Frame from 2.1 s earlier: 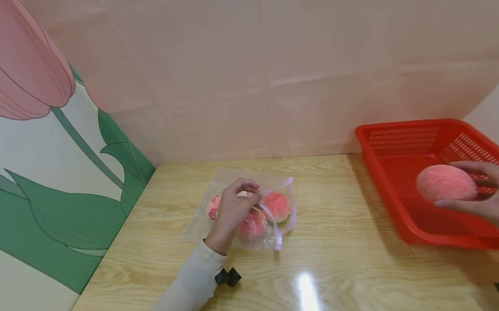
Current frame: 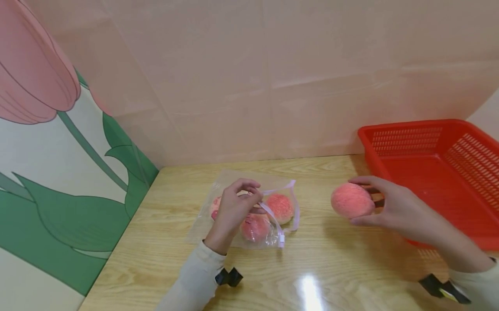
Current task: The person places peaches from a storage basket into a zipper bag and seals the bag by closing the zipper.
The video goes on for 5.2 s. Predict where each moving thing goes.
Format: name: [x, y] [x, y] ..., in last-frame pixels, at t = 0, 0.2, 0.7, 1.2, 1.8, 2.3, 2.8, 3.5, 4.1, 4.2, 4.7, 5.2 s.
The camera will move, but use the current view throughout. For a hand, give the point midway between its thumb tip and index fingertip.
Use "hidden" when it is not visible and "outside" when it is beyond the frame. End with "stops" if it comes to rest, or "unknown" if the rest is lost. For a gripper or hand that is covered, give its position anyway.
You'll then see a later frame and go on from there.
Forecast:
pink peach: [352, 201] [344, 202] [327, 205] [313, 214] [300, 214] [294, 211] [290, 213] [289, 213] [278, 209] [277, 209] [272, 210] [272, 210]
right hand: [358, 202] [350, 204] [334, 206] [321, 215] [308, 215] [303, 211] [301, 213] [311, 216] [299, 213] [298, 213] [300, 214] [301, 216]

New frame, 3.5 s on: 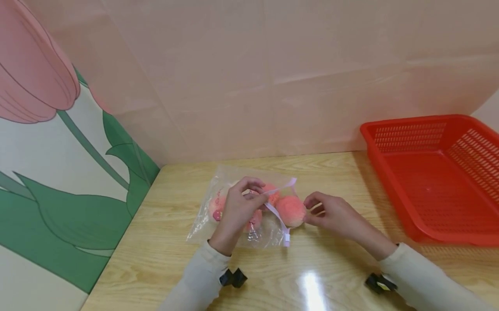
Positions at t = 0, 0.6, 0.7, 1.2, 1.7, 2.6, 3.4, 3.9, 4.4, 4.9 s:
pink peach: [291, 212] [280, 207] [279, 207] [273, 209] [273, 209] [273, 209] [268, 209] [276, 212] [282, 208] [287, 210]
clear plastic zipper bag: [247, 210] [246, 209] [247, 209] [247, 210] [247, 210] [247, 211] [251, 209] [260, 206] [271, 197] [278, 196]
left hand: [276, 192] [276, 192] [276, 192] [275, 191] [276, 191] [284, 198] [281, 235] [279, 230] [279, 221] [278, 218]
right hand: [313, 214] [301, 211] [300, 211] [302, 212] [303, 214] [303, 178] [307, 178] [321, 183] [338, 191] [348, 200]

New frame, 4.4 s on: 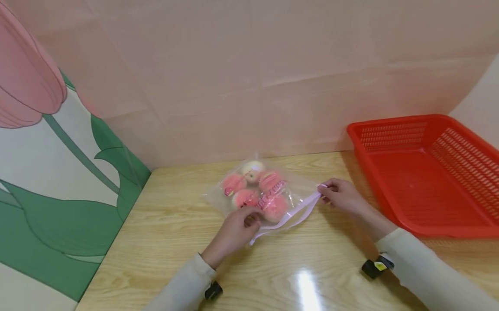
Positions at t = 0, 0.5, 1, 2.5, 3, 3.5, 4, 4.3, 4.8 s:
pink peach: [274, 207] [279, 209] [278, 209] [286, 207] [286, 207] [285, 204] [284, 194] [281, 192] [282, 199]
clear plastic zipper bag: [263, 197] [270, 196] [270, 199] [286, 192] [286, 192] [285, 190] [284, 184] [282, 182] [283, 187]
left hand: [271, 220] [270, 217] [253, 216] [258, 220] [258, 213] [252, 209] [244, 200] [243, 199] [247, 214]
right hand: [327, 190] [337, 198] [332, 194] [346, 218] [341, 216] [345, 212] [349, 202] [345, 203] [340, 208]

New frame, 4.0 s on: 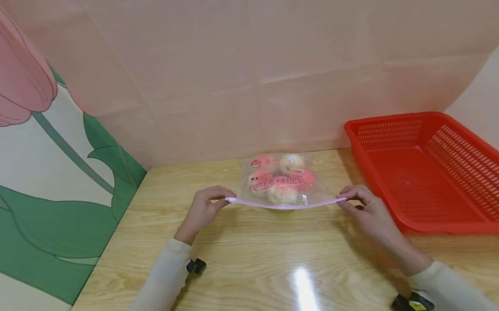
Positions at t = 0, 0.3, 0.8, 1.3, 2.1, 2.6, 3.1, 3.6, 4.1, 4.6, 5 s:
left hand: [242, 199] [241, 198] [246, 213] [246, 214] [244, 221] [242, 218] [243, 220] [243, 218] [243, 218] [249, 219] [249, 218]
right hand: [348, 200] [344, 200] [339, 205] [306, 213] [256, 225] [243, 221] [243, 222] [247, 222] [253, 221] stops

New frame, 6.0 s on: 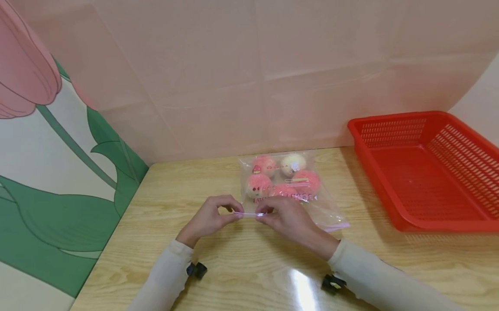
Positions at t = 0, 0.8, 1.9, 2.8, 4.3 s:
right hand: [266, 218] [270, 218] [273, 218] [276, 218] [284, 218]

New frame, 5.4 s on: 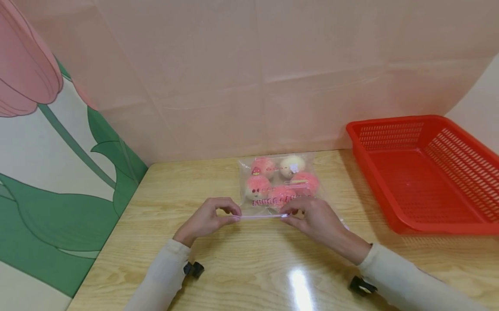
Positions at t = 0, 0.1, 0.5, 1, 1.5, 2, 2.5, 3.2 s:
right hand: [291, 220] [291, 219] [292, 219] [295, 218] [299, 218] [302, 218] [305, 218] [308, 217]

